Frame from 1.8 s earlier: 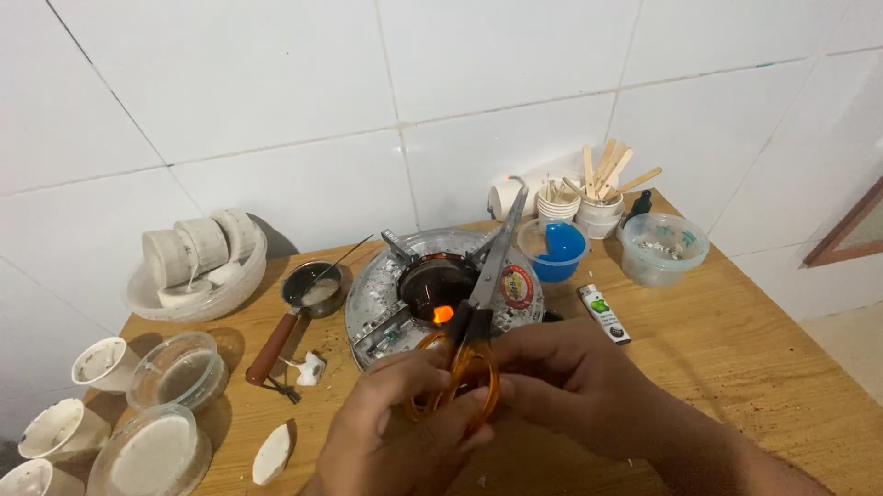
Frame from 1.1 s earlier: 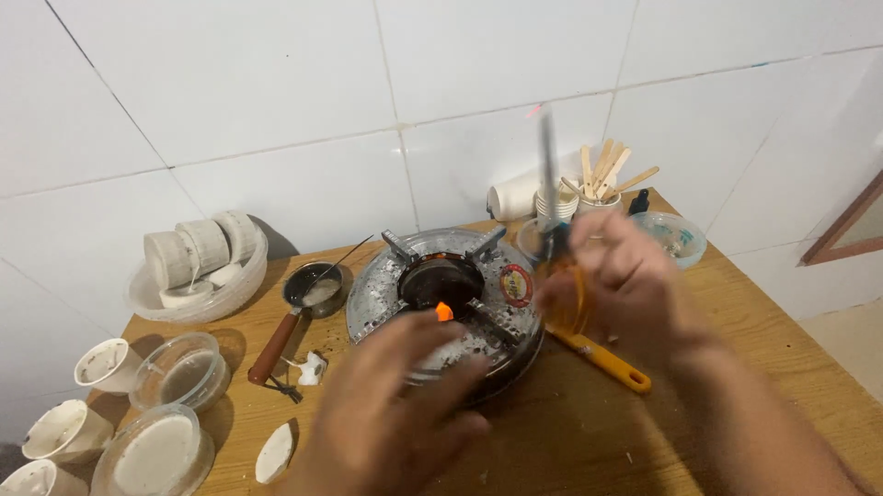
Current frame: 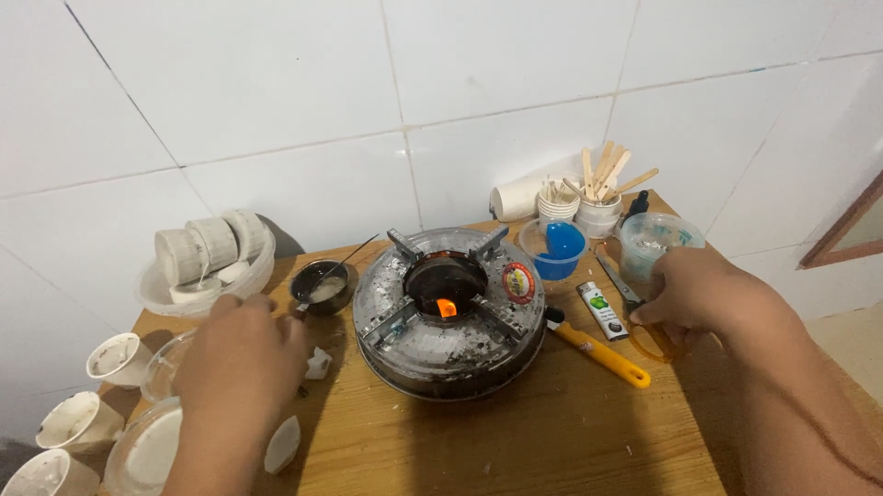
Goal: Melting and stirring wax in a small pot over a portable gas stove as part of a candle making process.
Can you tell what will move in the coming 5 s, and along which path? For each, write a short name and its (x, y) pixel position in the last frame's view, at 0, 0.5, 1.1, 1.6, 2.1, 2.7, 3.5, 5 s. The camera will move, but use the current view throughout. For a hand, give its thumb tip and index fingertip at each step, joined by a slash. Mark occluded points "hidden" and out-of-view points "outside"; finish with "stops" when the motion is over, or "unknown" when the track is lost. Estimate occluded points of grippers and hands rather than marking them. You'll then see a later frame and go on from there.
orange-handled scissors: (636, 309) (657, 351) stops
small metal pot with wooden handle: (322, 287) (322, 287) (322, 287) (322, 287) (322, 287) (322, 287) (319, 287) (405, 253)
thin metal stirring spoon: (348, 258) (348, 258) (348, 258) (348, 258) (348, 258) (348, 258) (348, 258) (442, 225)
black stove control knob: (555, 316) (555, 316) (554, 308) (557, 293) stops
left hand: (286, 323)/(272, 331) (372, 347)/(359, 365) (369, 341)/(360, 352) (366, 339)/(360, 353) (367, 340)/(361, 353) (271, 327)/(250, 355) (293, 346)/(281, 361) (360, 329)/(347, 328)
right hand: (632, 323)/(658, 322) (566, 317)/(553, 313) (557, 322)/(576, 326) (566, 300)/(568, 316) (566, 300)/(562, 311) (565, 312)/(562, 314) (574, 304)/(564, 304) (573, 301)/(568, 306)

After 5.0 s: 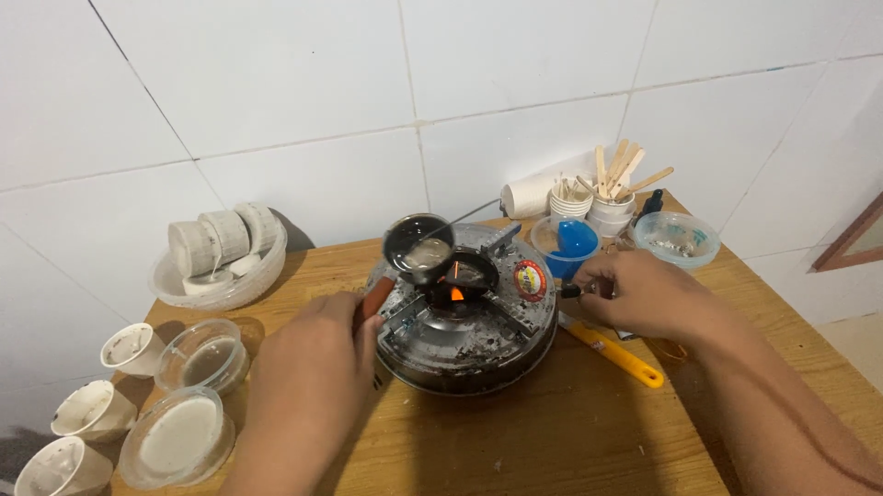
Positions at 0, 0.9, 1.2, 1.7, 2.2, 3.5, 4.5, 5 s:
orange-handled scissors: (671, 350) (671, 350) (671, 350) (671, 350) (671, 350) (650, 309) stops
small metal pot with wooden handle: (419, 248) (447, 271) stops
thin metal stirring spoon: (457, 220) (472, 256) stops
left hand: (374, 322)/(360, 321) (383, 327)/(363, 326) (387, 324)/(368, 325) (398, 308)/(360, 274) (379, 306)/(349, 278) (386, 314)/(363, 288) stops
right hand: (588, 299)/(582, 305) (589, 298)/(584, 305) (588, 299)/(582, 304) (631, 255)/(620, 261) (648, 248)/(717, 207) (653, 332)/(694, 327) (647, 325)/(685, 319) (649, 332)/(691, 325)

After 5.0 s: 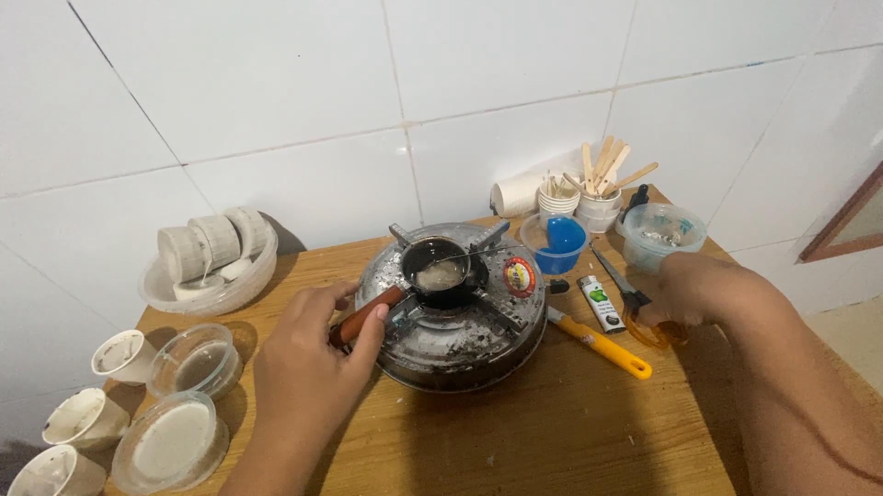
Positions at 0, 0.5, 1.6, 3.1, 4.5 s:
right hand: (638, 324)/(679, 317) (641, 308)/(683, 305) (643, 307)/(685, 315) (637, 317)/(675, 319) (636, 320)/(676, 316)

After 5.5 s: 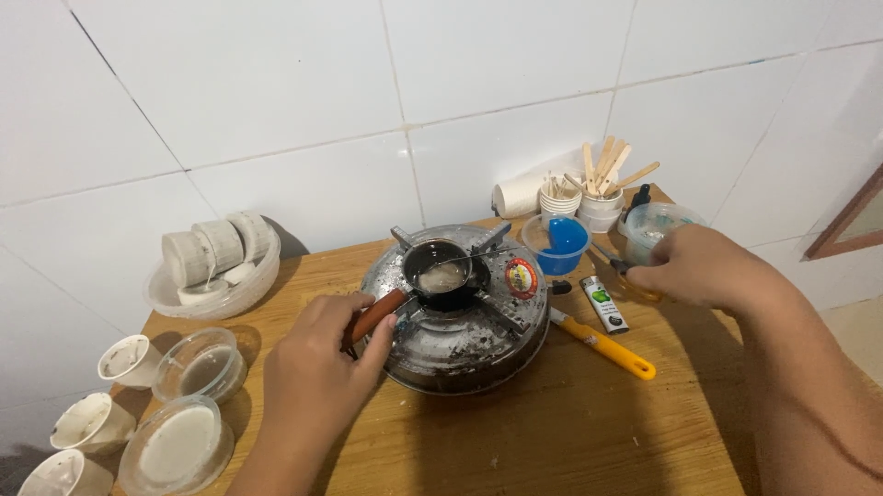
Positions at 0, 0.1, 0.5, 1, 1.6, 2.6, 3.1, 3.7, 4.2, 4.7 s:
orange-handled scissors: (625, 270) (626, 265) (631, 261) (611, 271) (614, 265) (632, 248) (640, 273) (620, 284) (620, 284) hidden
right hand: (632, 274)/(670, 296) (640, 274)/(670, 289) (651, 267)/(677, 271) (642, 282)/(662, 287) (646, 275)/(675, 271) (642, 258)/(683, 259) (659, 298)/(693, 314) (622, 265)/(661, 282) (524, 257)/(522, 219) (503, 283)/(492, 249)

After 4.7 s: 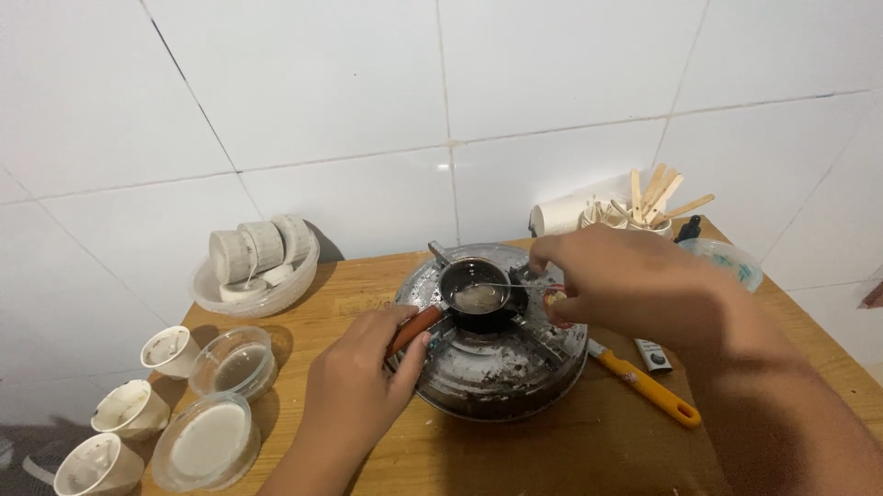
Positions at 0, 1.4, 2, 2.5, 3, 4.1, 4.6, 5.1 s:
thin metal stirring spoon: (513, 285) (496, 268) (487, 292) (476, 279) (501, 275) (476, 268) (502, 276) (477, 288)
right hand: (554, 309)/(542, 273) (506, 253)/(550, 270) (494, 279)/(539, 293) (489, 265)/(519, 278) (503, 260)/(553, 278) (488, 248)/(507, 272) (504, 253)/(550, 272) (482, 276)/(527, 293)

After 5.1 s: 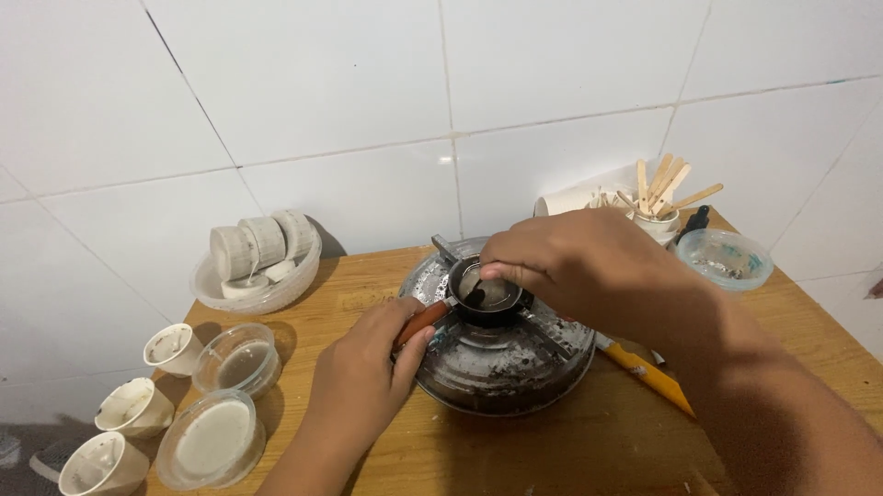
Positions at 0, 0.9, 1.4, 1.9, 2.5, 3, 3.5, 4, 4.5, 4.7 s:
thin metal stirring spoon: (479, 284) (494, 290) (481, 284) (490, 269) (492, 288) (494, 267) (506, 281) (477, 281) (503, 269) (508, 281)
right hand: (483, 271)/(531, 288) (503, 274)/(562, 289) (491, 269)/(524, 283) (500, 256)/(551, 270) (500, 273)/(561, 286) (506, 257)/(565, 262) (512, 263)/(564, 278) (490, 268)/(542, 284) (512, 250)/(572, 266) (511, 259)/(567, 280)

